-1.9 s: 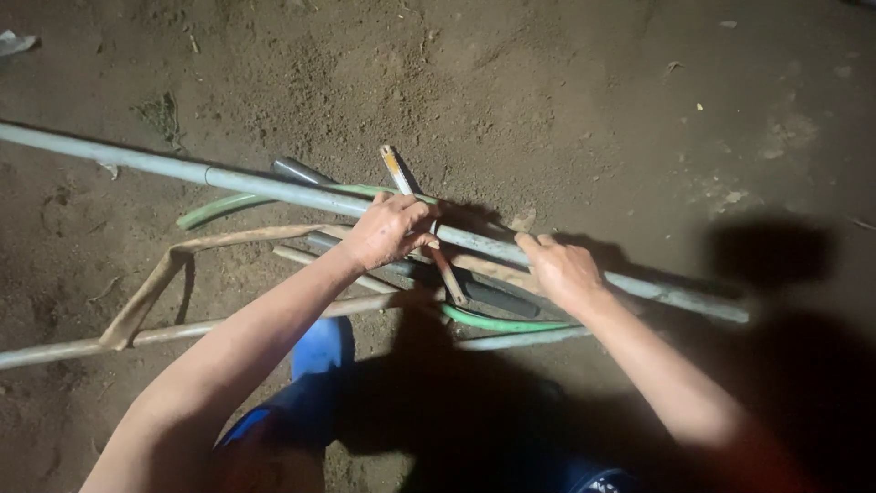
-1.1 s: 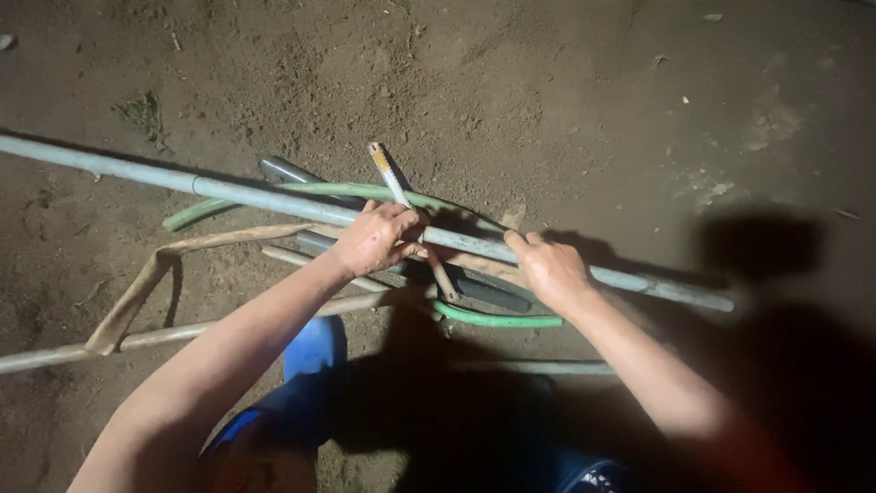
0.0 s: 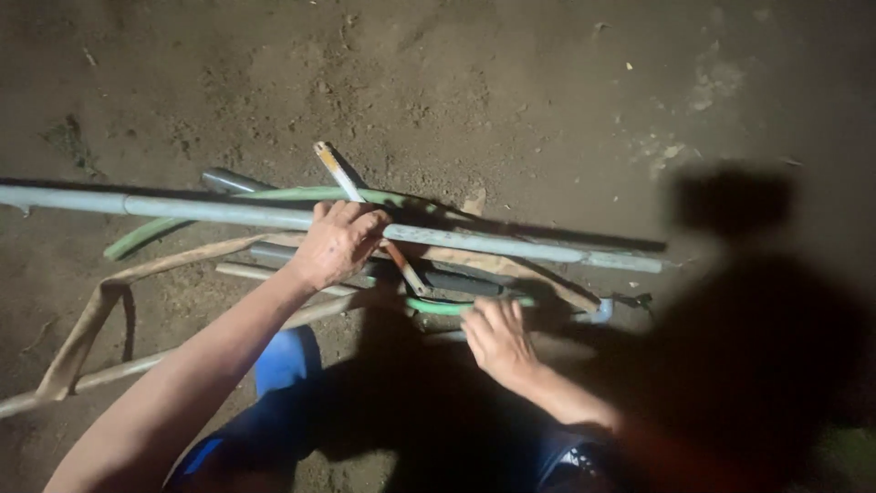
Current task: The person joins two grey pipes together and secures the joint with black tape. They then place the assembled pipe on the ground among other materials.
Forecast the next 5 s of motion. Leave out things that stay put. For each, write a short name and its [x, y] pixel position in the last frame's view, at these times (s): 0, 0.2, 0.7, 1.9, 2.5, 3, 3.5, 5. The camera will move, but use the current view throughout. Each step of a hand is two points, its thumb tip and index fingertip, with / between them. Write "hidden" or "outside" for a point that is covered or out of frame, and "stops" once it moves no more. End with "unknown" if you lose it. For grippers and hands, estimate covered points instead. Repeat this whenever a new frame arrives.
long grey pipe: [130, 204] [150, 206] [157, 210] [47, 211] outside [3, 228] [38, 229] [120, 211]
short straight grey pipe: [523, 249] [520, 254] [515, 259] [532, 246] [527, 261] [540, 277] [523, 325] [523, 325]
short grey pipe with elbow: [534, 326] [534, 326] [528, 329] hidden [673, 291] [695, 298] [691, 296] [512, 254]
left hand: [383, 244]/[385, 219] [381, 249]/[384, 226] [377, 252]/[377, 232] [376, 240]/[380, 221] [384, 248]/[383, 235] [381, 261]/[382, 248] [383, 273]/[378, 249] [385, 248]/[388, 224]
right hand: [465, 325]/[462, 308] [498, 354]/[492, 342] [520, 339]/[516, 330] [733, 296]/[718, 278] [651, 257]/[674, 253] [674, 268]/[684, 277] [730, 290]/[730, 297] [436, 258]/[430, 238]

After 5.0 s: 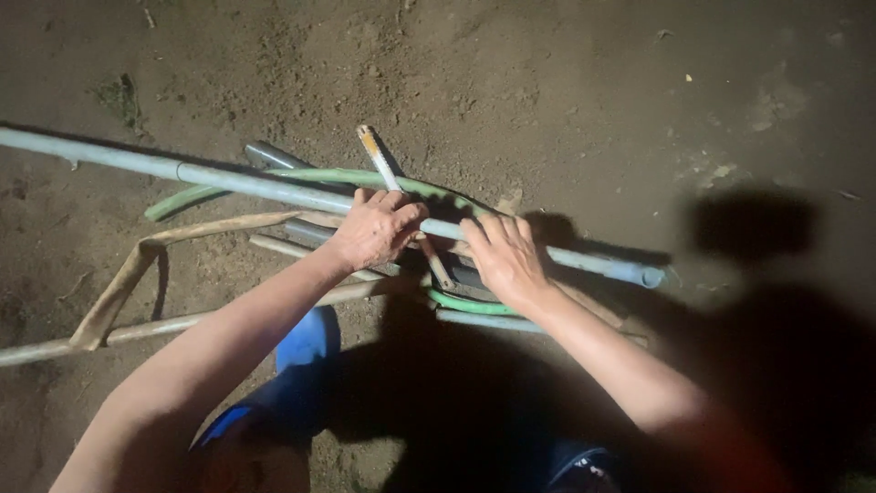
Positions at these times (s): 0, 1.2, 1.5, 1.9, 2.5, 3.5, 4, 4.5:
long grey pipe: [181, 171] [246, 190] [244, 191] [255, 229] [94, 245] outside stops
short grey pipe with elbow: [547, 255] [501, 256] [500, 257] [480, 271] [482, 276] [484, 434] stops
roll of black tape: hidden hidden hidden hidden hidden [566, 384] [587, 257] [702, 213]
left hand: [416, 236]/[422, 213] [400, 244]/[403, 229] [394, 246]/[405, 224] [341, 257]/[342, 224] [213, 274]/[211, 238] [493, 364]/[482, 201] [444, 245]/[421, 227] [580, 376]/[596, 357]
right hand: [468, 251]/[464, 230] [658, 364]/[663, 353] [677, 383]/[703, 389] [573, 408]/[572, 408] [605, 341]/[618, 330] [654, 391]/[626, 305] [619, 261]/[618, 215] [757, 192]/[732, 179]

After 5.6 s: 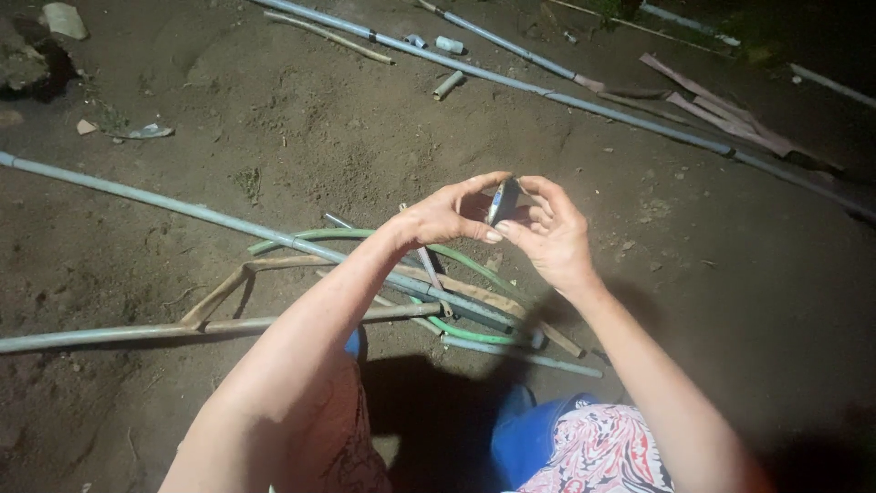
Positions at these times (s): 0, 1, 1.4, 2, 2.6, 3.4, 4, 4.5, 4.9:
roll of black tape: [502, 203] [501, 199] [504, 208] [511, 225] [512, 225] [512, 239] [509, 259] [497, 249] [487, 241]
left hand: [499, 243]/[507, 173] [509, 229]/[507, 156] [509, 237]/[514, 170] [503, 257]/[519, 204] [524, 253]/[516, 213] [517, 274]/[517, 227] [515, 293]/[533, 234] [522, 240]/[523, 219] [506, 232]/[502, 226]
right hand: [499, 229]/[525, 180] [521, 212]/[526, 188] [524, 212]/[521, 202] [536, 212]/[531, 208] [533, 215]/[530, 213] [541, 211]/[538, 209] [559, 207]/[554, 203] [532, 226]/[532, 224] [519, 216]/[509, 210]

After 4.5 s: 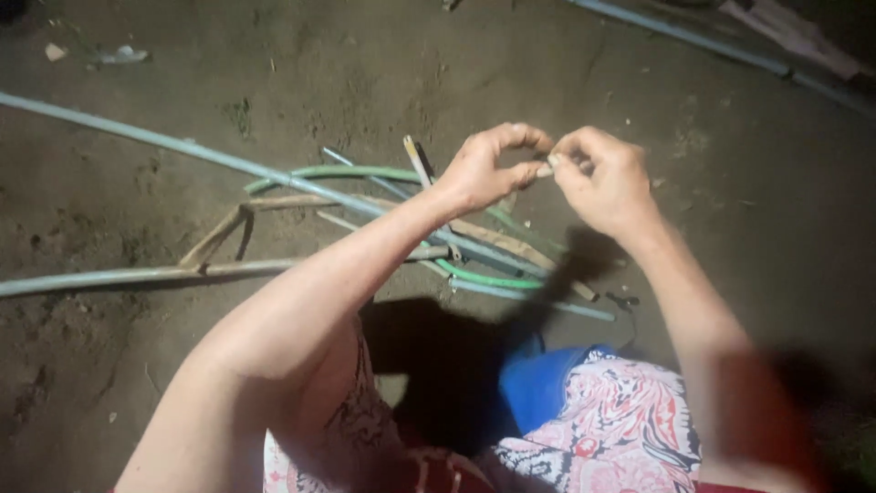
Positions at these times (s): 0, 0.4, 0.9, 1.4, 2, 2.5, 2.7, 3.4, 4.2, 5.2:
long grey pipe: [226, 159] [226, 159] [226, 159] [250, 162] [252, 131] [257, 133] [257, 139] [260, 147] stops
short grey pipe with elbow: [486, 253] [486, 253] [472, 254] [478, 259] [499, 202] [493, 193] [487, 197] [489, 218] stops
roll of black tape: [514, 184] [503, 174] [448, 153] [395, 249] [410, 184] [408, 185] [404, 189] [438, 221] [436, 216] hidden
left hand: [545, 174]/[548, 147] [526, 163]/[521, 157] [451, 130]/[447, 124] [395, 228]/[391, 230] [390, 164]/[386, 165] [389, 165]/[387, 165] [393, 175]/[390, 174] [442, 194]/[440, 188] [446, 199]/[445, 191] [456, 213]/[425, 186]
right hand: [558, 157]/[558, 154] [542, 144]/[531, 137] [476, 242]/[478, 231] [466, 256]/[465, 242] [472, 197]/[466, 180] [456, 187]/[449, 169] [445, 192]/[441, 176] [448, 212]/[447, 194] stops

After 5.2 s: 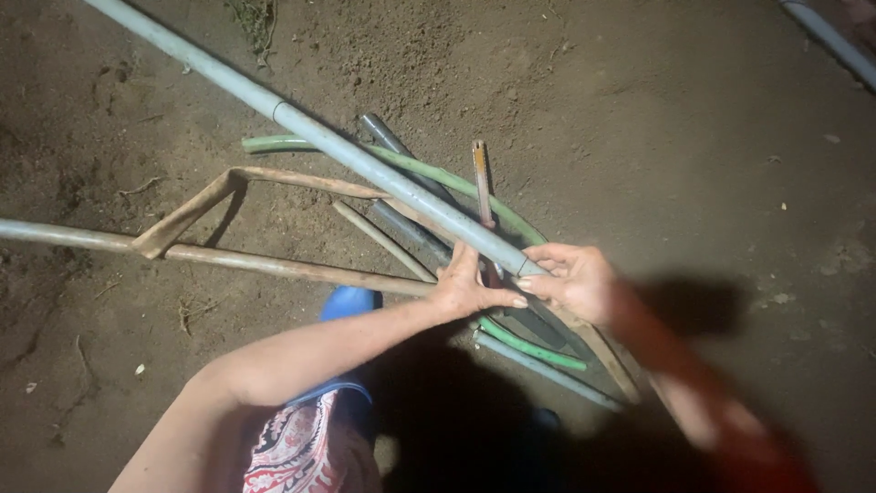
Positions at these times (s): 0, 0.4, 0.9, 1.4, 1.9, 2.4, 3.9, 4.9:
long grey pipe: [276, 110] [276, 111] [285, 113] [288, 122] [289, 118] [292, 115] [293, 140] [285, 147]
short grey pipe with elbow: [554, 285] [553, 285] [552, 282] [546, 290] [553, 291] [561, 292] [534, 298] [516, 308]
roll of black tape: hidden hidden [491, 303] [490, 317] [546, 274] [573, 216] [494, 202] [454, 267]
left hand: [525, 304]/[487, 233] [519, 293]/[490, 280] [481, 325]/[470, 316] [486, 344]/[469, 334] [529, 303]/[516, 290] [592, 206]/[568, 213] [508, 217]/[496, 223] [445, 257]/[449, 269]
right hand: [518, 288]/[524, 253] [518, 290]/[523, 256] [521, 287]/[524, 255] [511, 291]/[517, 255] [518, 278]/[517, 261] [518, 283]/[525, 255] [500, 303]/[505, 273] [499, 298]/[506, 268]

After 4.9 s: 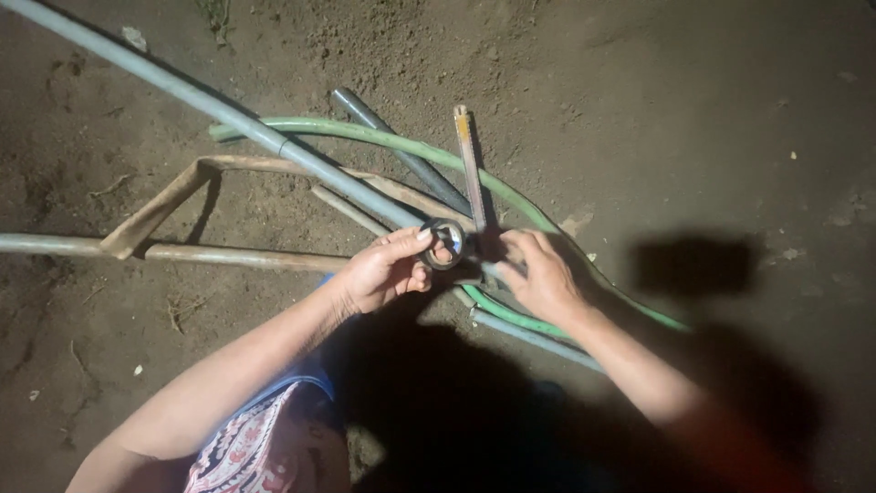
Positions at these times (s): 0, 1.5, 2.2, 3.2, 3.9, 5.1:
short grey pipe with elbow: [513, 281] [528, 287] [531, 289] [519, 291] [524, 286] [527, 281]
roll of black tape: [442, 244] [473, 279] [483, 306] [455, 240] [418, 298] hidden
left hand: [432, 234]/[437, 246] [464, 315]/[476, 291] [474, 330]/[482, 321] [469, 267]/[468, 256] [435, 267]/[430, 268] [463, 264]/[458, 263]
right hand: [494, 272]/[500, 240] [514, 261]/[508, 254] [485, 271]/[485, 269] [507, 273]/[508, 255] [511, 310]/[514, 286] [498, 287]/[496, 250]

